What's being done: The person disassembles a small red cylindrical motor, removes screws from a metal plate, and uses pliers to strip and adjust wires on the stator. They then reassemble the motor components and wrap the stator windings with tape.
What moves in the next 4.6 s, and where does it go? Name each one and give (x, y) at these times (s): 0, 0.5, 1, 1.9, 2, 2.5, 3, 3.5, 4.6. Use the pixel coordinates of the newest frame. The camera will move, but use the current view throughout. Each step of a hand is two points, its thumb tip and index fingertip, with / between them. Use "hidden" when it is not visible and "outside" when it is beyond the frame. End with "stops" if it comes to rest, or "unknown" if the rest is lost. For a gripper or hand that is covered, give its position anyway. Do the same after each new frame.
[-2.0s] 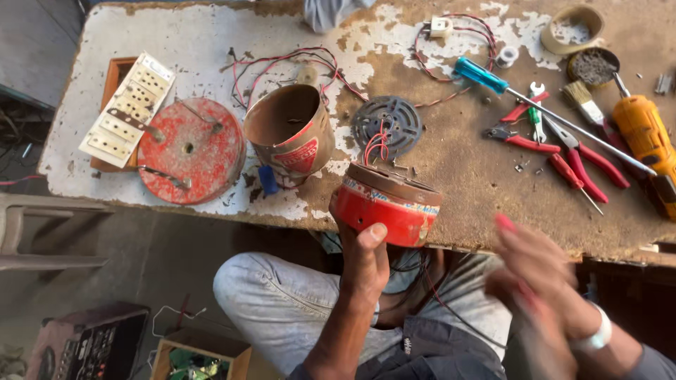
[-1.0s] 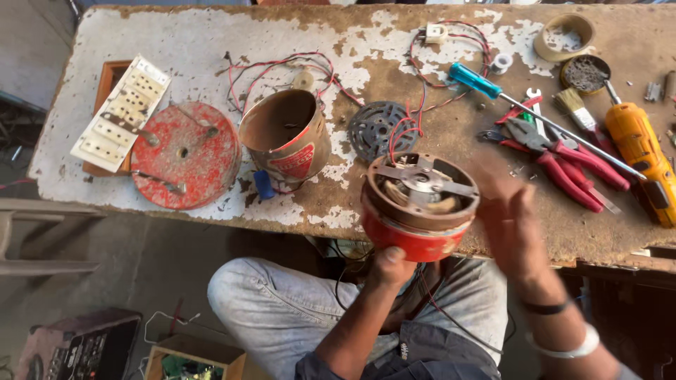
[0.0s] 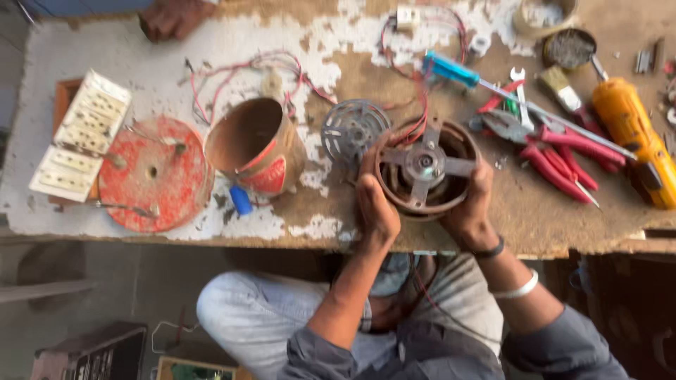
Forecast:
red motor housing with stator: (426, 185) (417, 200) (417, 200) (417, 200) (417, 200) (417, 194) (418, 190) (403, 201) (406, 190)
spoked end cover with rotor: (427, 166) (446, 160) outside (459, 110) (463, 118) (479, 106) stops
left hand: (369, 176)/(391, 130) (377, 174)/(395, 116) (424, 301)/(431, 160) (341, 143)/(354, 135) (311, 148)/(322, 139) (299, 179)/(307, 159) (318, 196)/(325, 176) (363, 191)/(360, 171) (364, 176)/(363, 160)
right hand: (496, 170)/(457, 134) (534, 171)/(489, 111) (435, 231)/(401, 115) (457, 108)/(477, 67) (488, 131)/(520, 90) (412, 249)/(470, 162) (412, 242)/(467, 160) (400, 248)/(437, 173) (412, 232)/(447, 170)

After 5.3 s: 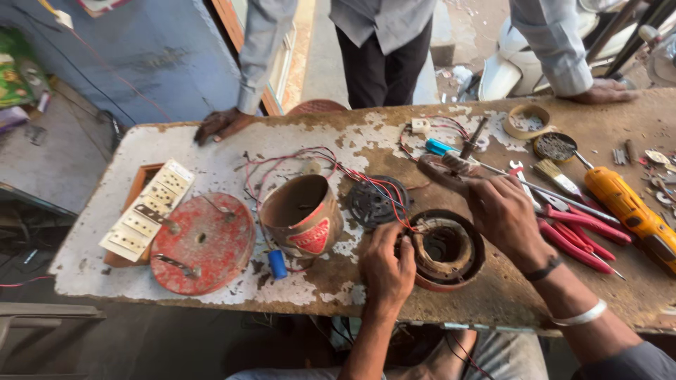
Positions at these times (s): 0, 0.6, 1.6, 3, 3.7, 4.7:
spoked end cover with rotor: (454, 169) (448, 223) (400, 318) (348, 290) (340, 266) (337, 238)
left hand: (404, 239)/(401, 223) (406, 242)/(405, 226) outside/(371, 261) (371, 321)/(315, 252) (382, 270)/(308, 249) (450, 286)/(420, 266)
right hand: (464, 194)/(468, 188) (485, 255)/(482, 250) (481, 333)/(494, 310) (474, 292)/(482, 264) (440, 300)/(453, 247) (459, 284)/(482, 254)

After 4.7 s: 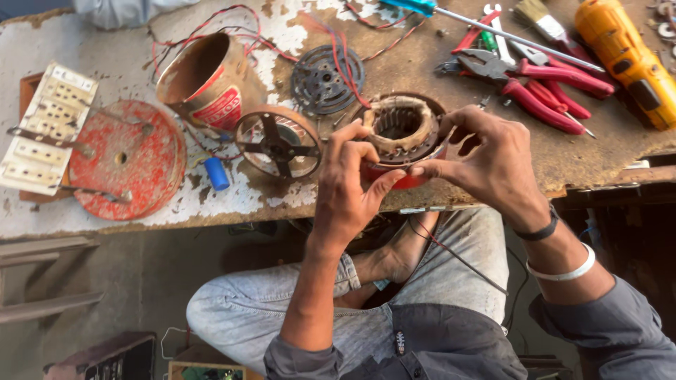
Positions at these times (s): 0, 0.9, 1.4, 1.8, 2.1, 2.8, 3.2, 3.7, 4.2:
red motor housing with stator: (402, 137) (397, 111) (386, 100) (388, 104) (404, 107) (410, 97) (403, 109) (397, 121) (386, 228)
left hand: (405, 174)/(371, 156) (374, 122)/(341, 107) (342, 111)/(342, 97) (342, 120)/(338, 98) (357, 129)/(341, 99) (349, 122)/(341, 95) (348, 123)/(340, 91) (360, 128)/(352, 88) (392, 232)/(345, 186)
right hand: (420, 170)/(446, 131) (576, 110)/(585, 103) (582, 138)/(583, 136) (559, 126)/(567, 119) (463, 125)/(482, 97) (430, 136)/(455, 78) (430, 132)/(455, 86) (442, 118)/(430, 74) (448, 166)/(424, 176)

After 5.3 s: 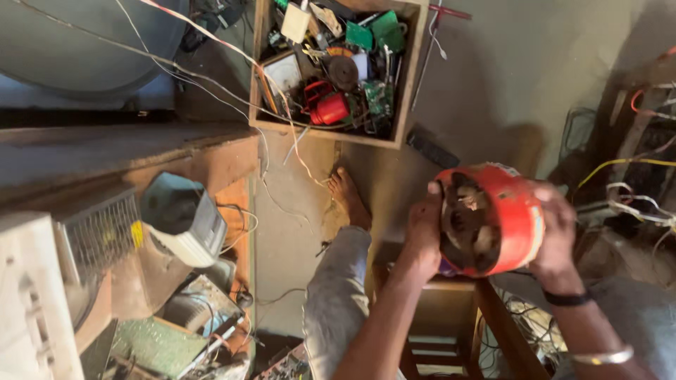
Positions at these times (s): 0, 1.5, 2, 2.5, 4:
red motor housing with stator: (490, 220) (571, 69) (608, 52) (580, 91) (604, 62)
green circuit board: (378, 102) hidden (359, 8) (401, 9) (401, 9)
red plastic cap: (330, 109) (371, 19) outside stops
left hand: (431, 181)/(464, 195) (512, 41)/(551, 47) (549, 26)/(590, 31) (524, 70)/(559, 72) (530, 44)/(578, 50)
right hand: (531, 207)/(518, 195) (381, 44)/(392, 36) (361, 6)/outside outside outside/(467, 3)

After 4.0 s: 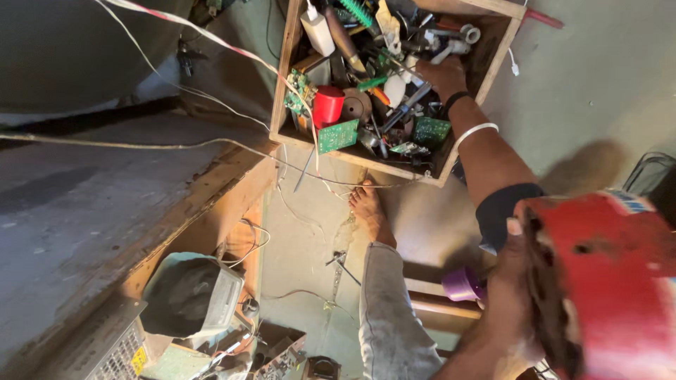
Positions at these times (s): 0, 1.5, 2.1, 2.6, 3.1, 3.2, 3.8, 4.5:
red motor housing with stator: (602, 285) (656, 354) outside outside outside outside outside outside
left hand: (505, 225)/(566, 233) (550, 267)/(613, 269) outside outside outside outside outside outside
right hand: (418, 63)/(436, 74) (429, 61)/(451, 35) (437, 306)/(438, 282) outside outside outside outside outside

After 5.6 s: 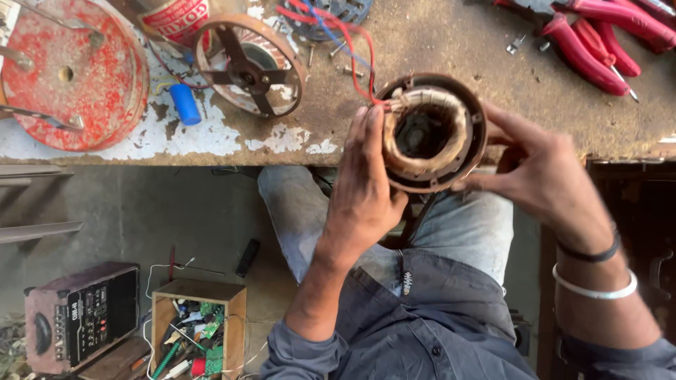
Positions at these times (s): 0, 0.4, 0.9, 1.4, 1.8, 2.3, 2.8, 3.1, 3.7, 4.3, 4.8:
red motor housing with stator: (428, 132) (436, 126) (433, 130) (431, 130) (436, 135) (433, 147) (431, 150) (437, 147) (461, 128) (460, 134) (465, 131)
strip of old yellowish tape: hidden hidden (407, 150) (406, 149) (413, 147) (410, 161) (420, 172) (435, 182) (538, 146) (471, 171) (516, 97)
left hand: (405, 185)/(376, 112) (420, 163)/(382, 92) (397, 123)/(392, 111) (393, 127)/(388, 117) (407, 136)/(400, 123) (408, 165)/(399, 154) (443, 209)/(388, 127) (441, 211)/(385, 131) (492, 202)/(404, 100) (460, 200)/(402, 108) (463, 192)/(405, 112)
right hand: (467, 179)/(482, 104) (519, 39)/(544, 7) (440, 139)/(438, 114) (432, 140)/(435, 118) (412, 139)/(417, 113) (415, 174)/(413, 142) (429, 167)/(425, 150) (453, 189)/(450, 175) (576, 125)/(563, 117) (441, 182)/(459, 149) (529, 102)/(523, 118)

